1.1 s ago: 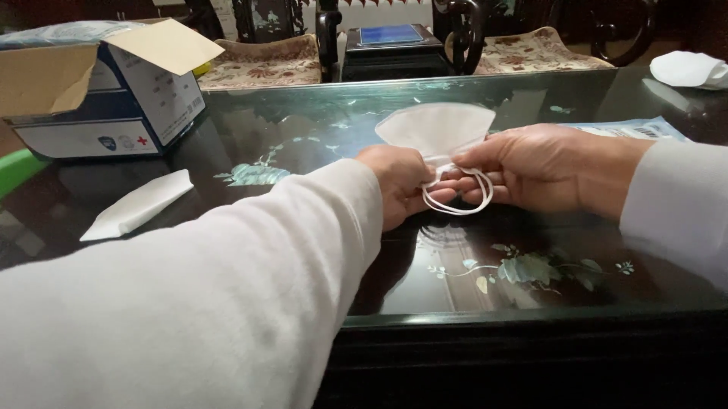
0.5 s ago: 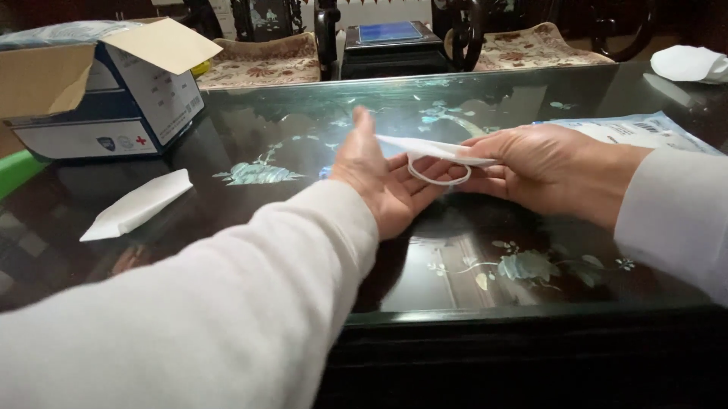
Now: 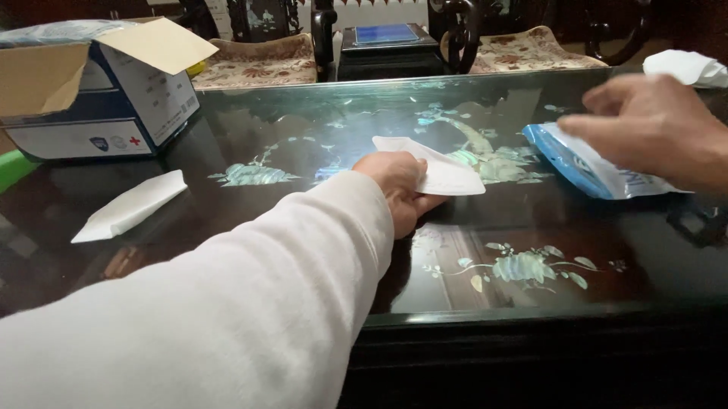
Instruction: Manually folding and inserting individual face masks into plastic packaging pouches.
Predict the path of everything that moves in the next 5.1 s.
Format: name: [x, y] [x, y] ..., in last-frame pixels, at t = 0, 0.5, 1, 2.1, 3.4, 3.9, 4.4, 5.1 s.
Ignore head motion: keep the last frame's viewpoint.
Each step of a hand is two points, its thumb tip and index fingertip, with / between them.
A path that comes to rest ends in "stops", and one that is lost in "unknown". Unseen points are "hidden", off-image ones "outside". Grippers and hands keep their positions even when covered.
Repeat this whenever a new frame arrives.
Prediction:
white folded face mask: [435, 169] [469, 160] [452, 162] hidden hidden hidden hidden hidden
white folded face mask: [132, 206] [132, 206] [132, 206] [132, 206] [132, 206] [132, 206] [137, 208] [402, 120]
blue and white plastic mask pouch: [603, 162] [565, 148] [519, 166] [479, 185] [519, 166] [581, 156] stops
left hand: [431, 168]/[432, 157] [451, 156]/[459, 146] [431, 154]/[436, 153] [457, 165]/[445, 171] [371, 171]/[376, 166] [366, 166]/[365, 163] [134, 226]/[85, 241] [376, 123]/[363, 145]
right hand: [554, 123]/[584, 103] [574, 127]/[577, 140] [529, 154]/[524, 177] [472, 151]/[472, 185] [524, 154]/[520, 140] [583, 148]/[589, 135] stops

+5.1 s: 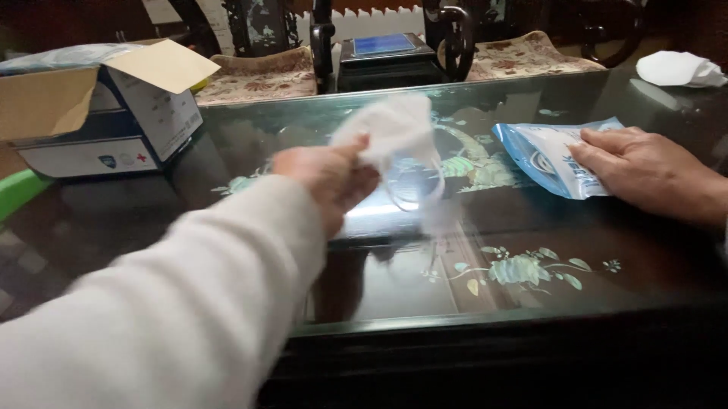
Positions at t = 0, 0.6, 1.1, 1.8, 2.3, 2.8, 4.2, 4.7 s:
white folded face mask: [389, 130] [423, 137] [425, 147] [429, 172] [424, 178] [451, 170] hidden hidden
blue and white plastic mask pouch: [569, 157] [564, 144] [564, 144] [564, 144] [564, 144] [543, 152] [484, 190] [485, 188]
left hand: [368, 133]/[357, 154] [399, 152]/[397, 160] [428, 180]/[443, 180] [400, 172]/[423, 164] [407, 164]/[415, 164] [435, 163]/[441, 155] [454, 180]/[426, 187] [444, 177]/[417, 168]
right hand: [573, 147]/[581, 134] [535, 102]/[543, 99] [440, 168]/[442, 173] [442, 173]/[439, 171] [497, 129]/[517, 110] [559, 132]/[561, 149] [486, 161]/[492, 141] [474, 176]/[465, 157]

